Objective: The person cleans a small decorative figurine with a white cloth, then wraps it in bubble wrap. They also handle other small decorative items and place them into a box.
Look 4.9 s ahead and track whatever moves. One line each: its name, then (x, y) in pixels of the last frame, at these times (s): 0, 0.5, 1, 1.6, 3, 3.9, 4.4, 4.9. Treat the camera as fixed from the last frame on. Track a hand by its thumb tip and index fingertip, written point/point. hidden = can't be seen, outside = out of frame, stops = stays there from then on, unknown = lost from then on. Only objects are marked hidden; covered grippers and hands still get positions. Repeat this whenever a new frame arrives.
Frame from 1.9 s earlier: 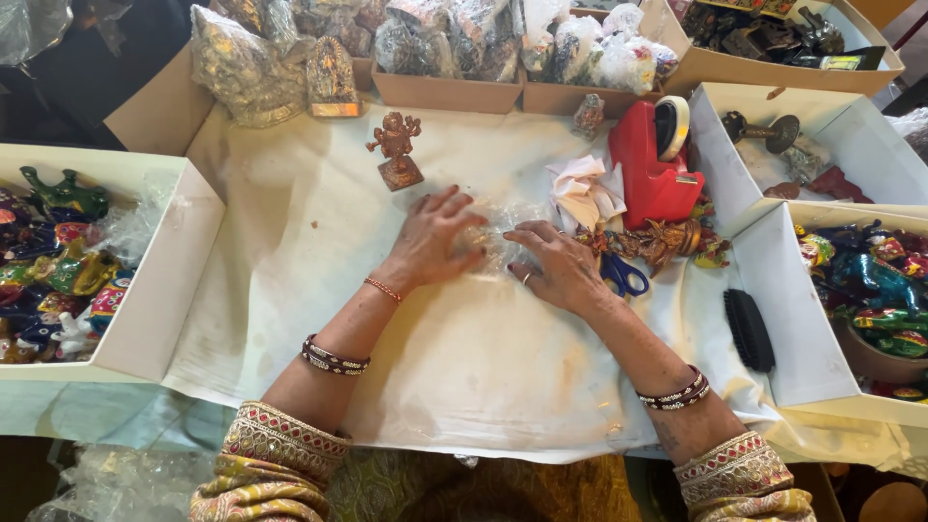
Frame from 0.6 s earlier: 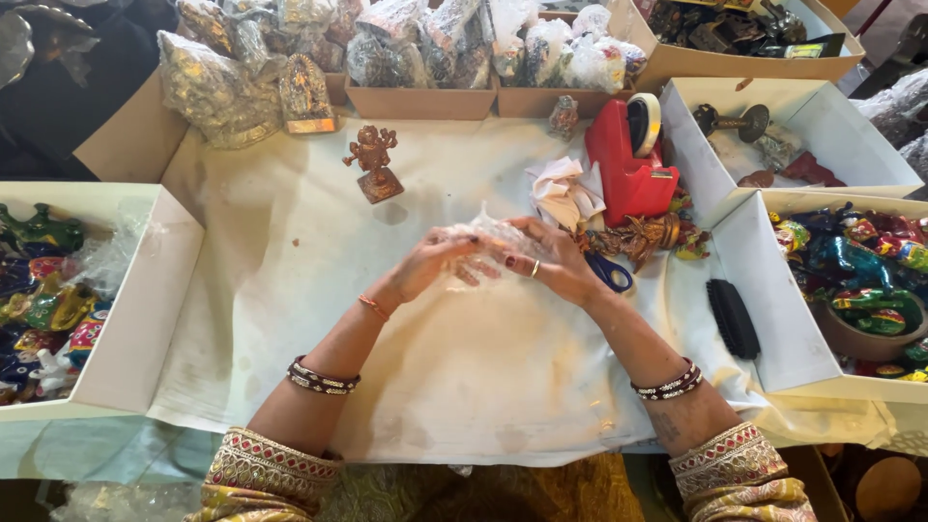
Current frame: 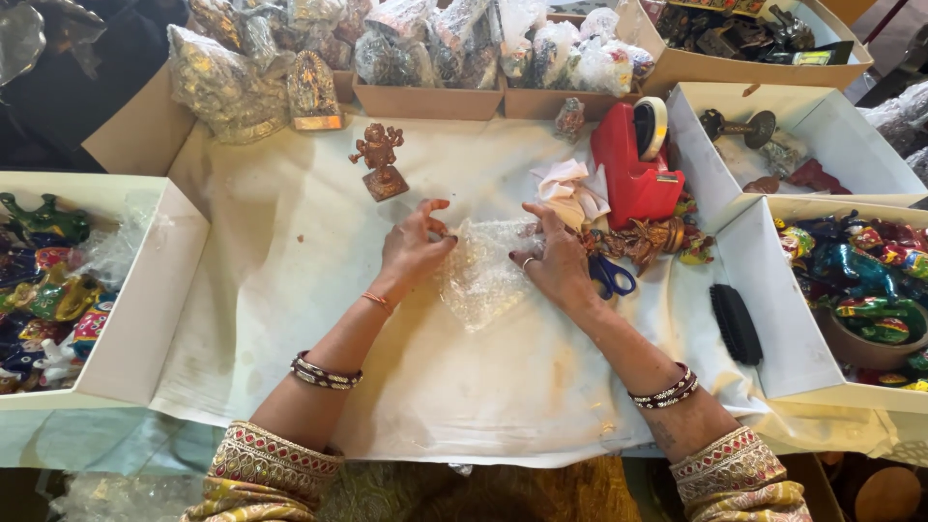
clear bubble wrap sheet: (486, 270) (501, 257) (488, 249) (484, 261) (478, 258) (483, 252) (499, 253) (480, 240)
left hand: (455, 238)/(446, 204) (493, 297)/(499, 254) (492, 294)/(480, 238) (474, 264)/(462, 234) (471, 282)/(475, 254) (486, 277)/(494, 258) (499, 288)/(492, 255) (481, 271)/(468, 241)
right hand: (514, 255)/(528, 207) (523, 247)/(527, 206) (503, 268)/(505, 247) (502, 268)/(503, 248) (557, 223)/(558, 214) (567, 206)/(569, 205) (549, 220)/(548, 205) (554, 240)/(567, 220)

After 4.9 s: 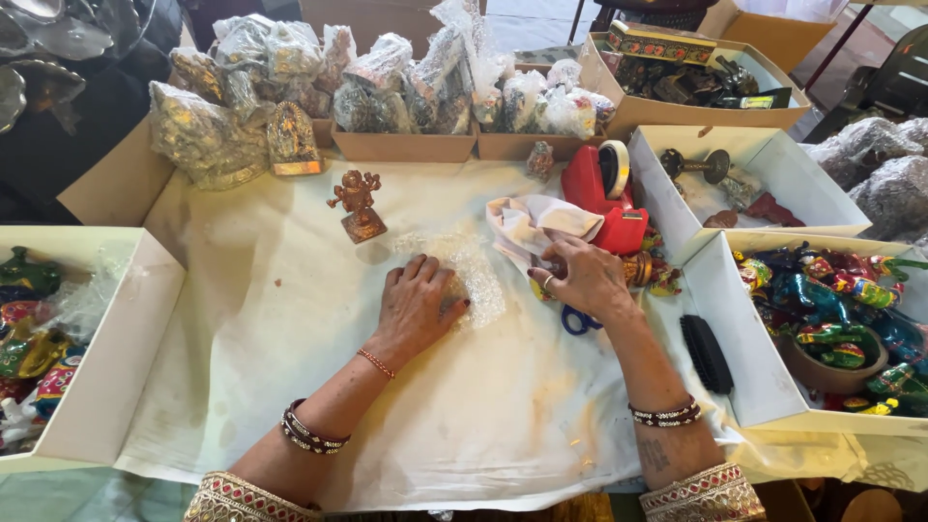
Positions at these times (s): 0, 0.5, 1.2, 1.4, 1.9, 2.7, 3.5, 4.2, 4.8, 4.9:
clear bubble wrap sheet: (461, 276) (439, 270) (449, 266) (447, 263) (458, 265) (452, 267) (464, 272) (467, 276) (461, 282) (462, 285)
small red and yellow figurine: (541, 286) (542, 272) (491, 275) (500, 265) (490, 280) (492, 265) (471, 302) (480, 300) (481, 289) (475, 293)
left hand: (463, 305)/(449, 277) (469, 316)/(455, 282) (450, 317)/(468, 279) (449, 315)/(470, 288) (462, 312)/(470, 294) (477, 335)/(491, 315) (447, 288)/(431, 248) (451, 288)/(431, 255) (445, 285)/(434, 270) (442, 280)/(435, 271)
right hand: (533, 274)/(546, 253) (539, 262)/(548, 261) (511, 259)/(504, 261) (521, 248)/(513, 254) (498, 276)/(504, 275) (492, 280)/(495, 244) (490, 318)/(469, 281) (497, 293)/(504, 257) (477, 308)/(482, 266) (472, 315)/(475, 272)

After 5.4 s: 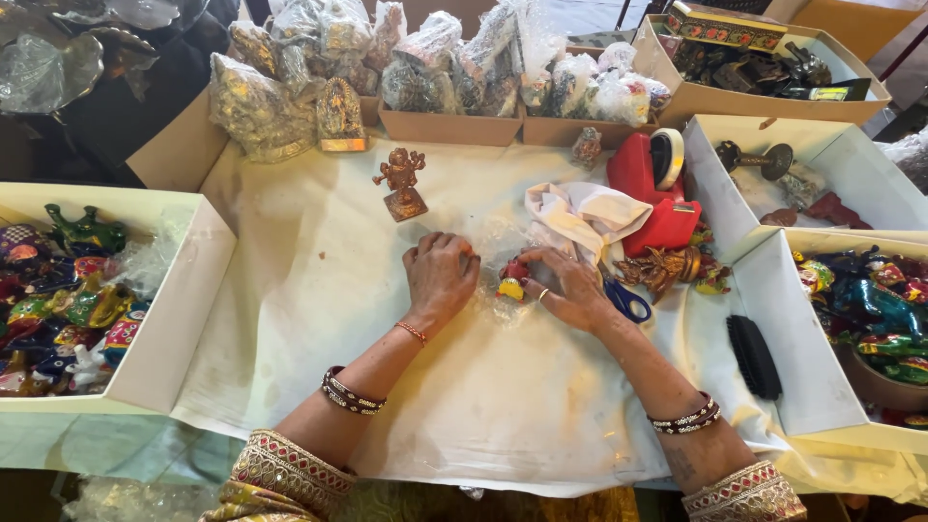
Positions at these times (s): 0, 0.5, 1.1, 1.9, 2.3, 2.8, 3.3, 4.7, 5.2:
clear bubble wrap sheet: (500, 270) (517, 267) (526, 273) (521, 270) (527, 275) (519, 280) stops
left hand: (475, 259)/(469, 254) (510, 270)/(508, 262) (510, 281)/(520, 263) (516, 294)/(519, 255) (504, 287)/(516, 264) (509, 287)/(513, 260) (507, 289)/(511, 279) stops
right hand: (528, 284)/(523, 258) (513, 294)/(529, 256) (541, 307)/(538, 284) (532, 292)/(531, 279) (518, 285)/(533, 255) (527, 293)/(530, 284) (535, 294)/(531, 283) (517, 298)/(525, 288) (529, 290)/(529, 282)

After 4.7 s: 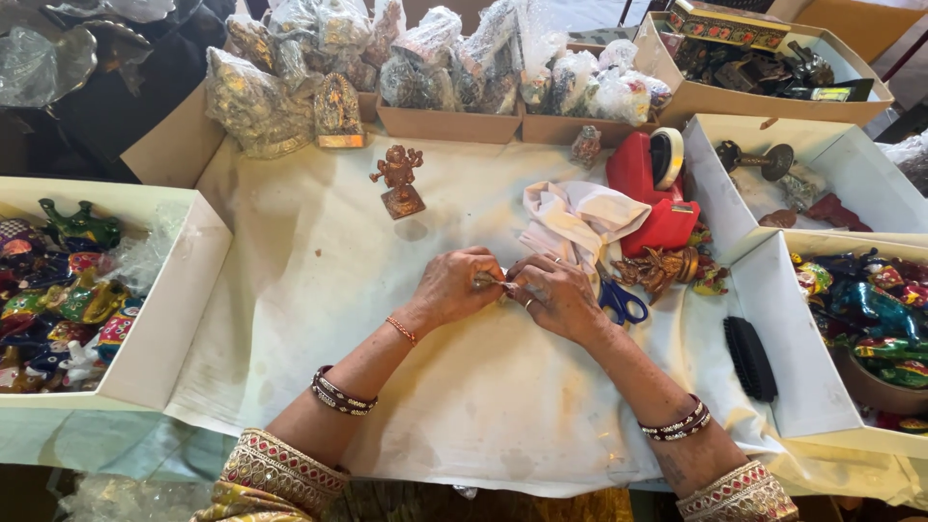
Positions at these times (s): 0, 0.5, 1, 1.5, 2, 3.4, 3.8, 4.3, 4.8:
small red and yellow figurine: hidden hidden hidden (515, 275) (519, 277) (509, 290) stops
strip of clear tape: hidden hidden hidden hidden hidden hidden (672, 183) (672, 219) (687, 232)
right hand: (510, 295)/(518, 286) (522, 288)/(521, 279) (530, 292)/(522, 286) (555, 269)/(543, 260) (543, 273)/(534, 263) (670, 198)/(667, 207) (685, 185)/(681, 189) (674, 224)/(674, 232) (692, 234)/(687, 234)

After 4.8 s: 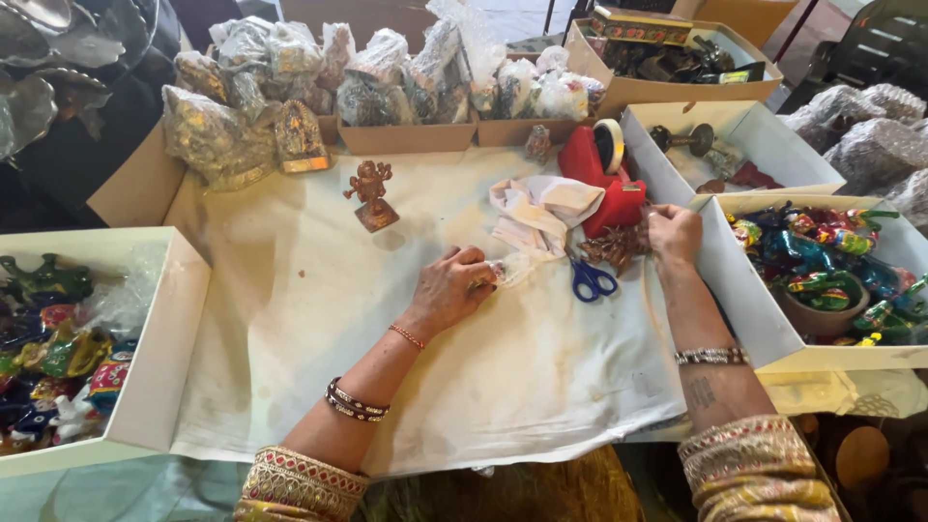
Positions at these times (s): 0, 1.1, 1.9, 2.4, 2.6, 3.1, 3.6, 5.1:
clear bubble wrap sheet: (508, 270) (505, 269) (504, 272) (505, 266) (495, 247) (518, 262) (532, 262) (494, 259)
small red and yellow figurine: (497, 271) (498, 272) (495, 277) (491, 270) (479, 258) (519, 271) (533, 269) (490, 262)
strip of clear tape: (644, 207) (501, 271) hidden hidden hidden hidden hidden hidden
left hand: (489, 289)/(489, 281) (492, 287)/(491, 269) (486, 287)/(492, 275) (489, 282)/(493, 270) (483, 268)/(481, 256) (518, 290)/(514, 249) (513, 309)/(537, 254) (490, 274)/(492, 268)
right hand: (648, 208)/(643, 209) (495, 277)/(502, 288) (505, 288)/(516, 288) (501, 284)/(528, 289) (523, 267)/(532, 269) (524, 254)/(513, 253) (539, 245)/(522, 236) (503, 285)/(501, 262)

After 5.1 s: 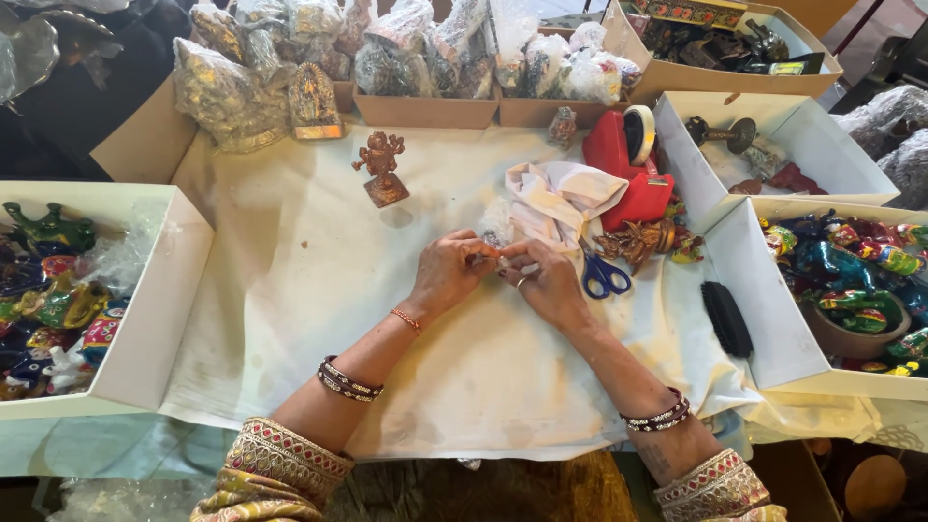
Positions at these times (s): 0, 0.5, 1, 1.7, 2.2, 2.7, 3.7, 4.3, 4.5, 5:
clear bubble wrap sheet: (497, 246) (496, 251) (500, 248) (502, 244) (509, 249) (516, 254) (487, 264) (499, 260) (503, 261) (519, 265)
small red and yellow figurine: (493, 249) (493, 254) (498, 255) (497, 248) (502, 254) (503, 258) hidden (497, 261) (501, 262) (509, 264)
left hand: (492, 261)/(495, 256) (488, 270)/(496, 256) (486, 269)/(485, 260) (509, 278)/(496, 265) (493, 268)/(494, 260) (482, 265)/(496, 255) (483, 267)/(469, 186) (495, 255)/(496, 238) (492, 254)/(497, 242) (491, 260)/(495, 249)
right hand: (505, 274)/(505, 250) (510, 268)/(509, 265) (509, 273)/(508, 271) (508, 265)/(505, 264) (521, 248)/(523, 251) (542, 237)/(541, 229) (505, 277)/(482, 248) (504, 255)/(503, 242) (509, 255)/(502, 245) (554, 215)/(553, 208)

